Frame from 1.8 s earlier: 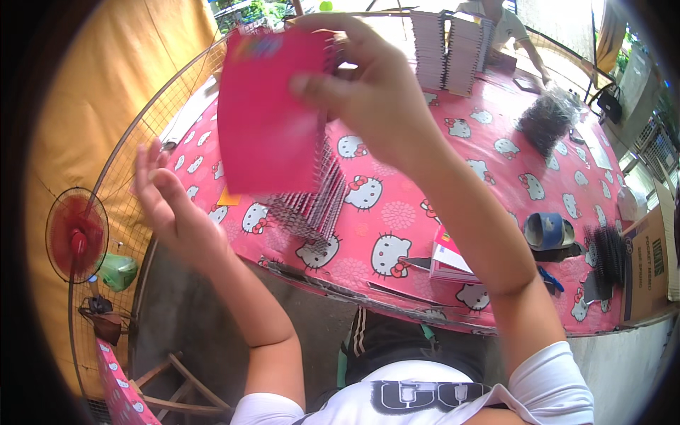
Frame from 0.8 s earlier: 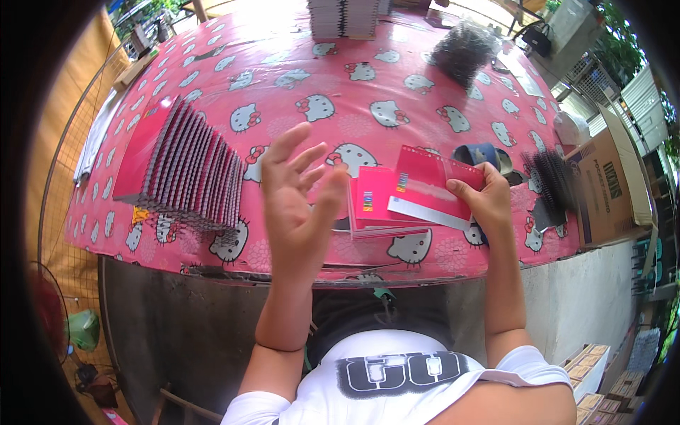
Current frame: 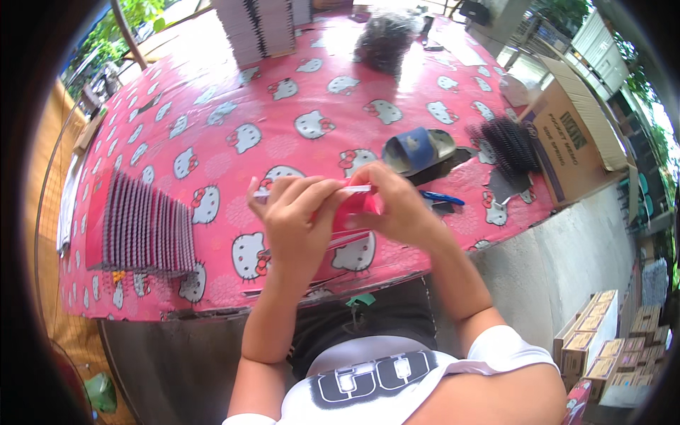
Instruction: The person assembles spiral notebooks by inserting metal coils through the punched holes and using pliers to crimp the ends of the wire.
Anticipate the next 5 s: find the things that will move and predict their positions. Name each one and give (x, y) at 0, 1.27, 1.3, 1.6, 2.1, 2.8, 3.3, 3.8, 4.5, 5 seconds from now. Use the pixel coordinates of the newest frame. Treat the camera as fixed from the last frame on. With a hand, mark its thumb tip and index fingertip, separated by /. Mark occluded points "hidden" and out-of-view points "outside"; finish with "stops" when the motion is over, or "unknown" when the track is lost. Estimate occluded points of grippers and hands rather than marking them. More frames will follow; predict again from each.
pink notebook: (342, 206) (337, 203) (337, 203) (337, 202) (332, 201) (345, 203) (345, 199) (345, 206) (338, 200) (330, 199)
blue slide sandal: (419, 150) (419, 150) (419, 150) (419, 150) (419, 150) (419, 150) (398, 156) (376, 132) (414, 150) (417, 154)
blue-handled pliers: (438, 200) (438, 200) (438, 200) (438, 200) (438, 200) (438, 200) (438, 200) (438, 200) (438, 200) (395, 244)
black spiral coil: hidden (397, 190) (397, 190) (392, 187) (386, 185) (404, 192) (396, 193) (362, 188) (346, 180) (358, 192)
left hand: (344, 192)/(337, 187) (349, 196)/(338, 182) (349, 196)/(338, 182) (348, 195)/(336, 180) (346, 198)/(337, 183) (351, 200)/(346, 188) (366, 201)/(349, 180) (326, 189)/(308, 168) (311, 194)/(298, 177) (352, 234)/(344, 222)
right hand: (352, 219)/(357, 183) (390, 191)/(377, 175) (390, 190)/(377, 174) (379, 195)/(376, 178) (363, 193)/(374, 177) (451, 136)/(450, 118) (421, 172)/(416, 152) (400, 150)/(391, 127) (438, 162)/(443, 138) (393, 261)/(395, 228)

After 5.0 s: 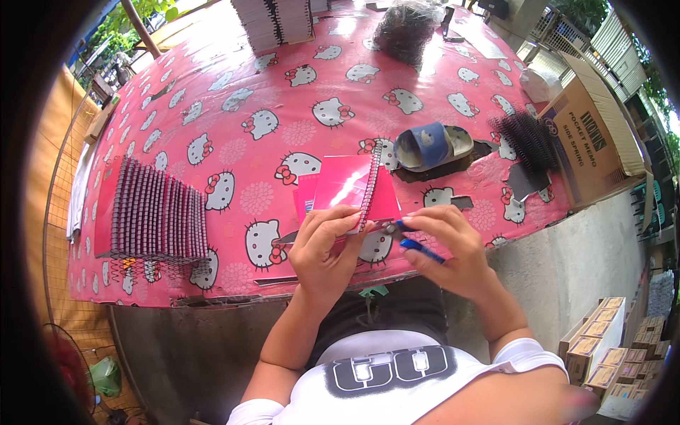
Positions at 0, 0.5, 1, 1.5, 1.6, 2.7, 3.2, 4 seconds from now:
pink notebook: (343, 189) (301, 187) (116, 198) (104, 208) stops
pink notebook: (385, 198) (385, 198) (355, 194) (359, 193) (366, 192) (362, 199) stops
blue-handled pliers: (409, 237) (407, 213) (460, 202) stops
black spiral coil: (372, 183) (282, 148) (127, 193) hidden hidden hidden hidden hidden
black spiral coil: hidden hidden hidden hidden hidden (504, 128) (464, 142) (420, 187)
left hand: (366, 226)/(358, 214) (244, 210)/(221, 226) (89, 230)/(89, 230) (214, 195)/(172, 159) (266, 188)/(226, 154) (370, 180)/(363, 172) (373, 184)/(362, 176) (380, 190)/(366, 178)
right hand: (407, 255)/(409, 221) (408, 228)/(406, 198) (379, 182)/(395, 164) (378, 177)/(395, 156) (389, 176)/(403, 160) (500, 133)/(506, 131) (463, 147)/(458, 135) (399, 184)/(402, 167)

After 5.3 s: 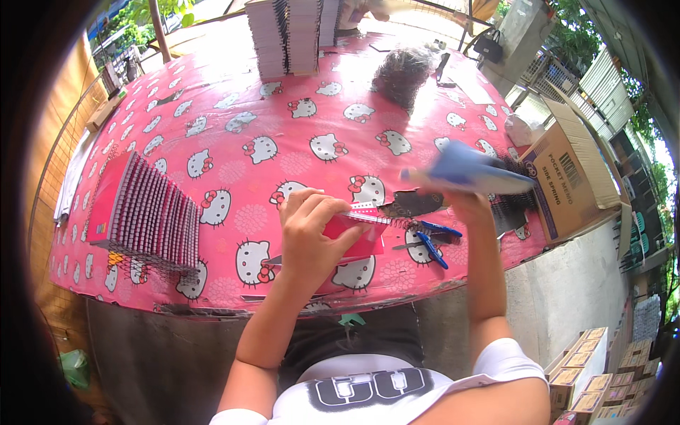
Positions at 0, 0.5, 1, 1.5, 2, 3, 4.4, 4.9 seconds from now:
pink notebook: (345, 227) (347, 231) (338, 228) (335, 228) (332, 220) (117, 163) (109, 194) (109, 194)
pink notebook: (360, 236) (360, 236) (360, 236) (360, 236) (360, 236) (360, 236) (331, 229) (336, 227)
blue slide sandal: (467, 172) (398, 181) (356, 162) (414, 178) (423, 180) stops
blue-handled pliers: (432, 239) (432, 239) (432, 239) (432, 239) (381, 265) (437, 237) stops
black spiral coil: (398, 223) (374, 217) (348, 209) (340, 199) (355, 218) (161, 169) hidden hidden
black spiral coil: hidden hidden hidden hidden hidden hidden (431, 240) (393, 207)
left hand: (359, 226)/(347, 209) (343, 218)/(326, 194) (294, 200)/(293, 186) (308, 208)/(297, 196) (344, 256)/(339, 241) (66, 286)/(61, 257) (330, 217)/(332, 195) (347, 214)/(336, 199)
right hand: (445, 187)/(437, 160) (401, 202)/(390, 176) (381, 176)/(377, 152) (439, 190)/(449, 165) (378, 279)/(381, 247) (134, 98)/(138, 86) (427, 235)/(419, 209) (388, 212)/(385, 195)

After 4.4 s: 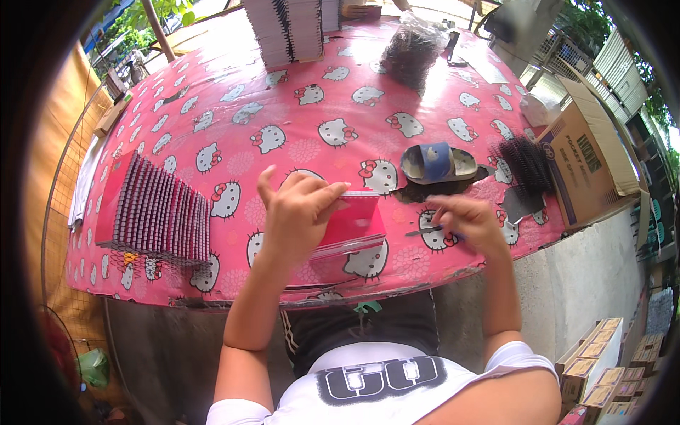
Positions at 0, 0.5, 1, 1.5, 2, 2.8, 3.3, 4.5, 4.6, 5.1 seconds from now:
pink notebook: (342, 216) (347, 214) (350, 213) (349, 211) (347, 211) (358, 208) (359, 212) (356, 202) (357, 202) (329, 206)
blue slide sandal: (438, 164) (438, 164) (438, 164) (438, 164) (438, 164) (436, 161) (469, 166) (360, 150) (380, 146) (427, 160)
black spiral coil: (446, 225) (404, 192) (404, 194) (394, 195) (392, 196) (424, 209) (417, 210) (359, 182) (361, 184) (341, 180)
left hand: (339, 204)/(340, 182) (356, 201)/(345, 185) (356, 199)/(347, 187) (353, 206)/(347, 191) (347, 208)/(346, 190) (364, 210)/(358, 189) (365, 214)/(355, 198) (321, 190)/(309, 163) (320, 193)/(310, 168) (325, 209)/(309, 201)
right hand: (442, 220)/(432, 193) (399, 197)/(395, 180) (395, 197)/(387, 191) (374, 196)/(380, 185) (370, 196)/(379, 191) (453, 176)/(454, 151) (430, 188)/(424, 157) (385, 164)/(370, 139) (382, 173)/(370, 143) (443, 188)/(458, 155)

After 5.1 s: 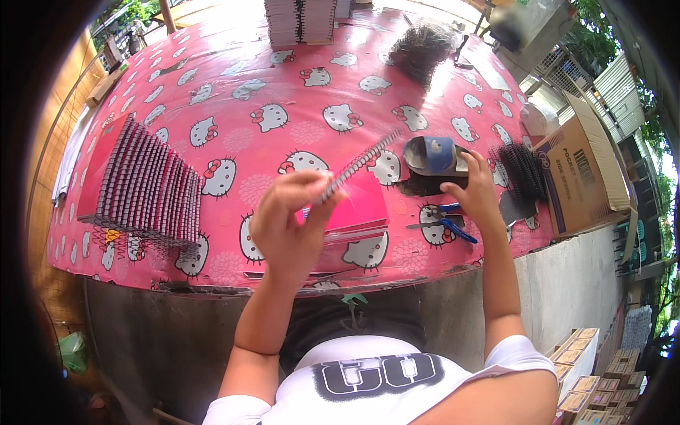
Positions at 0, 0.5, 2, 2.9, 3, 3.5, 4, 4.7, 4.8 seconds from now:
pink notebook: (340, 191) (345, 194) (97, 166) stops
pink notebook: (361, 207) (361, 207) (361, 207) (365, 202) (367, 201) (360, 197) (360, 196) (375, 204) (368, 195)
blue slide sandal: (436, 155) (444, 156) (444, 156) (444, 156) (444, 156) (444, 156) (444, 156) (476, 174) (417, 163)
blue-handled pliers: (450, 219) (401, 241) (442, 221) stops
black spiral coil: (359, 165) (375, 193) hidden hidden hidden hidden hidden hidden hidden
black spiral coil: hidden hidden (510, 160) (422, 190) (418, 192) (413, 188) (423, 194) (435, 213) (413, 198)
left hand: (338, 193)/(324, 183) (362, 228)/(361, 218) (318, 154)/(319, 125) (369, 191)/(361, 180) (367, 181)/(360, 170) (363, 192)/(363, 175) (362, 195)/(361, 177) (378, 201)/(374, 179) (376, 202)/(370, 175)
right hand: (445, 184)/(463, 154) (389, 256)/(398, 224) (503, 166)/(510, 162) (409, 190)/(409, 179) (404, 194)/(399, 182) (383, 189)/(396, 171) (435, 156)/(444, 137) (438, 174)/(440, 140) (422, 176)/(424, 141)

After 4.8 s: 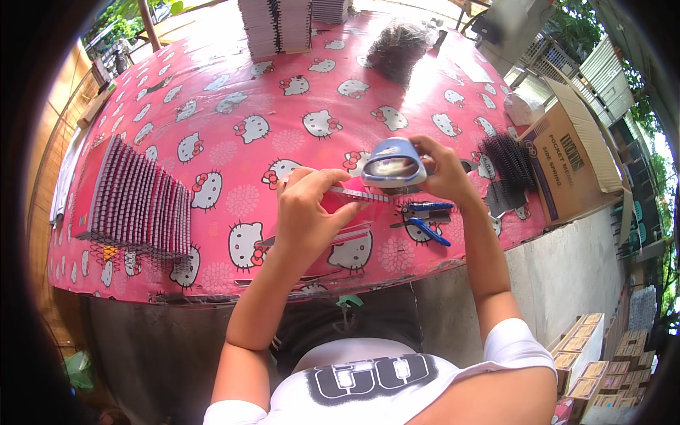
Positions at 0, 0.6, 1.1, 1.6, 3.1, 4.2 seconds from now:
pink notebook: (342, 200) (342, 208) (333, 211) (308, 178) (115, 198) (87, 190)
blue slide sandal: (394, 165) (388, 156) (348, 148) (412, 153) stops
black spiral coil: (391, 200) (367, 192) (347, 199) (340, 169) (179, 154) hidden
left hand: (354, 206)/(346, 180) (324, 192)/(311, 168) (289, 189)/(290, 177) (335, 229)/(328, 222) (86, 266)/(56, 263) (318, 172)/(313, 156)
right hand: (401, 177)/(402, 142) (389, 172)/(381, 131) (382, 156)/(368, 126) (427, 237)/(431, 206) (147, 139)/(149, 81) (476, 169)/(485, 165)

